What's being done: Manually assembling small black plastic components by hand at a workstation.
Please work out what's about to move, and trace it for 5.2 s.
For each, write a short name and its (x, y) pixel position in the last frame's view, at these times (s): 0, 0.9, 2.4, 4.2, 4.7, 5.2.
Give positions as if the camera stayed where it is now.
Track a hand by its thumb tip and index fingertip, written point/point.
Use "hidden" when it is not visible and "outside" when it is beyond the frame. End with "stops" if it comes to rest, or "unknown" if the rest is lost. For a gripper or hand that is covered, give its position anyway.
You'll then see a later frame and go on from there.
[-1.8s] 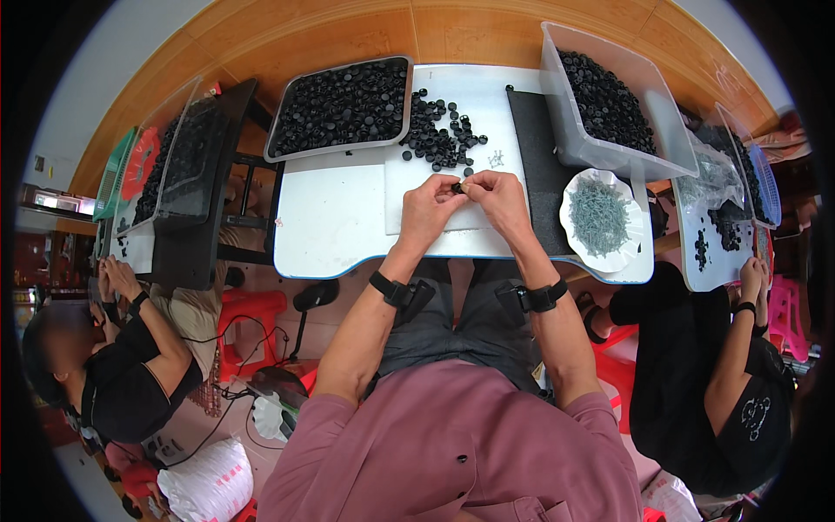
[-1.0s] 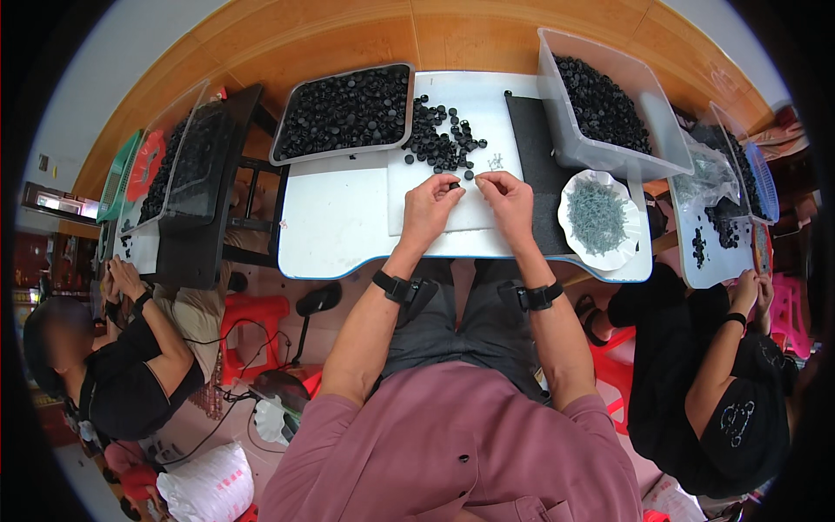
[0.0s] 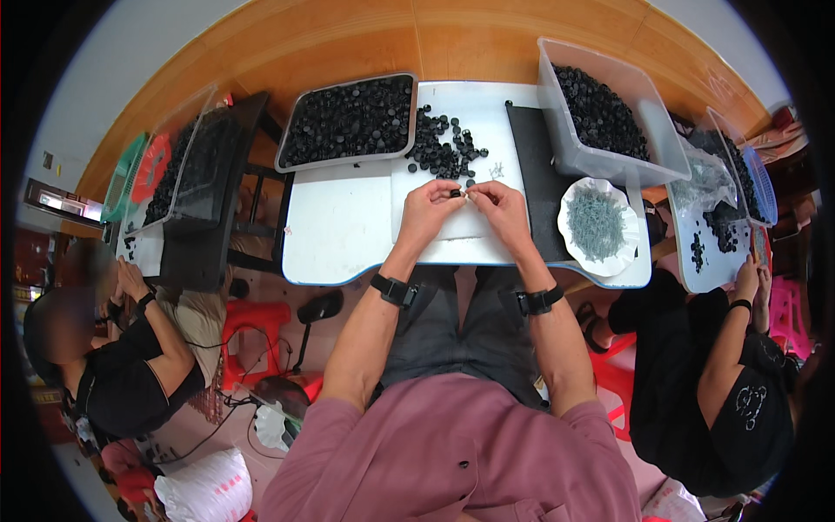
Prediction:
thin gray pin: hidden hidden hidden hidden (486, 177) (469, 198)
right hand: (471, 196)/(468, 192) (480, 190)/(479, 186) (471, 195)/(469, 183) (504, 181)/(502, 180) (492, 182)/(488, 176) (473, 198)/(474, 192)

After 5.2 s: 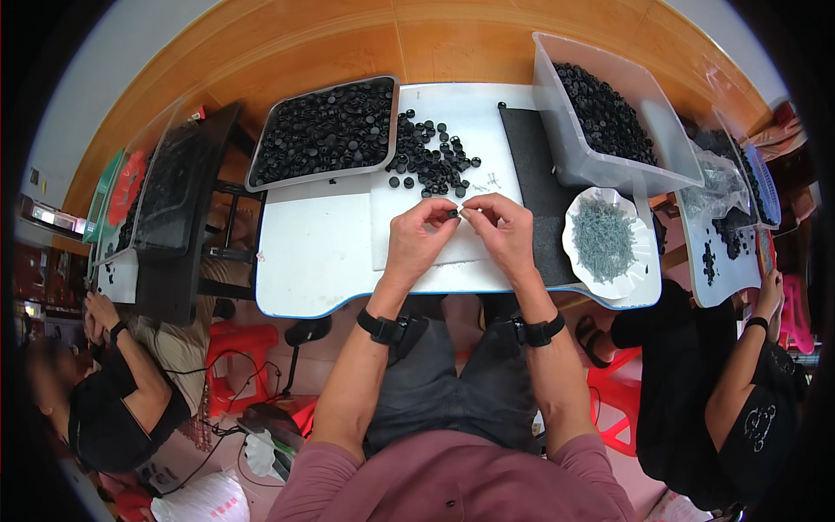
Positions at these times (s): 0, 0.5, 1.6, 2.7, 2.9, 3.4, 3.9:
thin gray pin: (461, 213) (461, 215) (459, 207) (477, 197) (477, 194) (476, 191) (461, 202)
left hand: (454, 220)/(452, 205) (458, 219)/(455, 205) (450, 211)/(449, 200) (429, 199)/(420, 185) (444, 208)/(437, 191) (446, 211)/(442, 200) (446, 217)/(444, 198)
right hand: (465, 213)/(466, 206) (464, 215)/(464, 207) (468, 213)/(463, 202) (482, 199)/(480, 188) (479, 196)/(478, 185) (480, 198)/(478, 186) (469, 209)/(467, 196)

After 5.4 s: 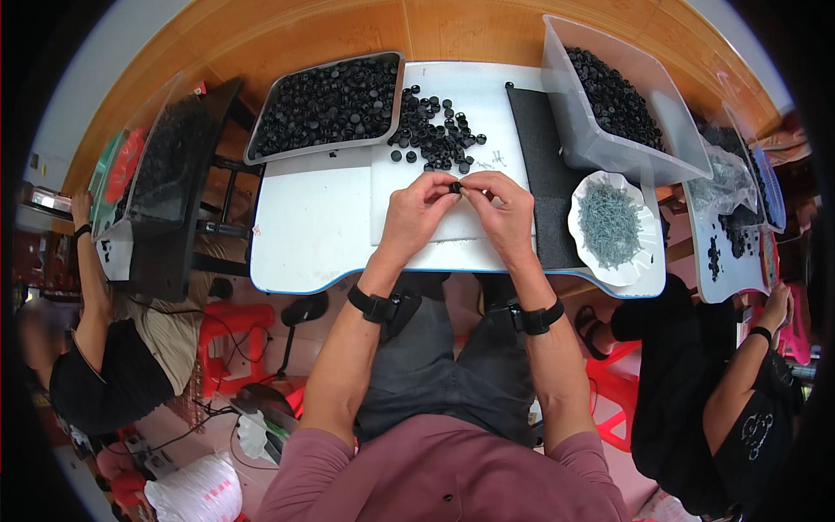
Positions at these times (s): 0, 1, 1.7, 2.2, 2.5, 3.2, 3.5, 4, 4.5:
small black plastic cap: (455, 188) (453, 188) (448, 182) (437, 169) (387, 111) hidden hidden hidden hidden
small black plastic cap: (411, 157) (411, 157) (411, 157) (411, 157) (411, 157) (411, 154) (414, 161) (416, 173) (444, 181)
left hand: (456, 197)/(453, 181) (453, 194)/(451, 181) (453, 191)/(453, 181) (437, 170)/(436, 161) (393, 122)/(388, 103) (413, 160)/(408, 146) (417, 167)/(410, 158) (418, 178)/(411, 168) (443, 188)/(438, 174)
right hand: (469, 188)/(465, 181) (462, 192)/(458, 180) (477, 187)/(480, 162) (488, 177)/(491, 157) (500, 175)/(501, 157) (501, 174)/(502, 166) (500, 174)/(499, 168) (496, 175)/(493, 169) (506, 172)/(505, 166)

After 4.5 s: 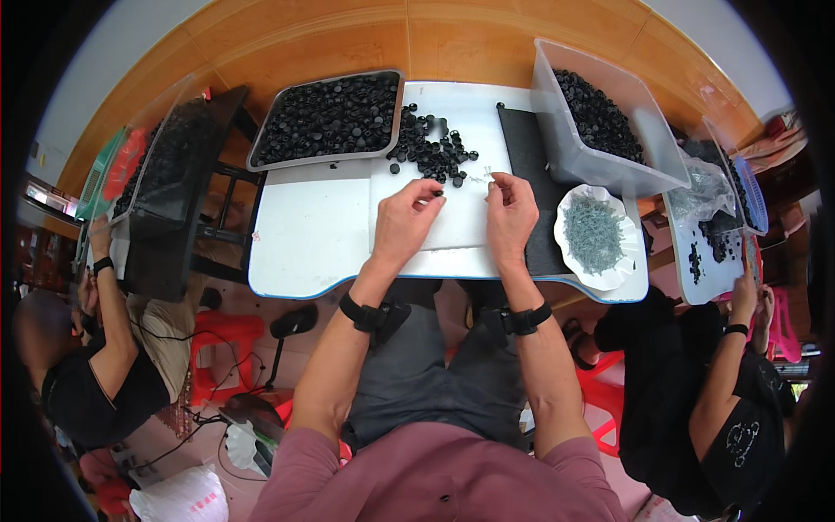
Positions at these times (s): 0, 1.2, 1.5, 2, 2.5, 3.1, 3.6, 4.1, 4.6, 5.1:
small black plastic cap: (437, 193) (445, 200) (442, 199) (441, 205) (440, 202) (444, 207) (446, 208) stops
thin gray pin: (488, 179) (485, 177) (463, 193) (458, 204) (467, 193) (454, 204) stops
left hand: (436, 200)/(431, 187) (449, 208)/(449, 194) (448, 206)/(448, 193) (451, 208)/(449, 201) (450, 203)/(447, 195) (451, 213)/(446, 202) stops
right hand: (494, 185)/(494, 180) (498, 179)/(495, 173) (481, 195)/(476, 189) (468, 204)/(464, 199) (478, 194)/(477, 188) (462, 206)/(463, 197) (463, 209)/(461, 202) stops

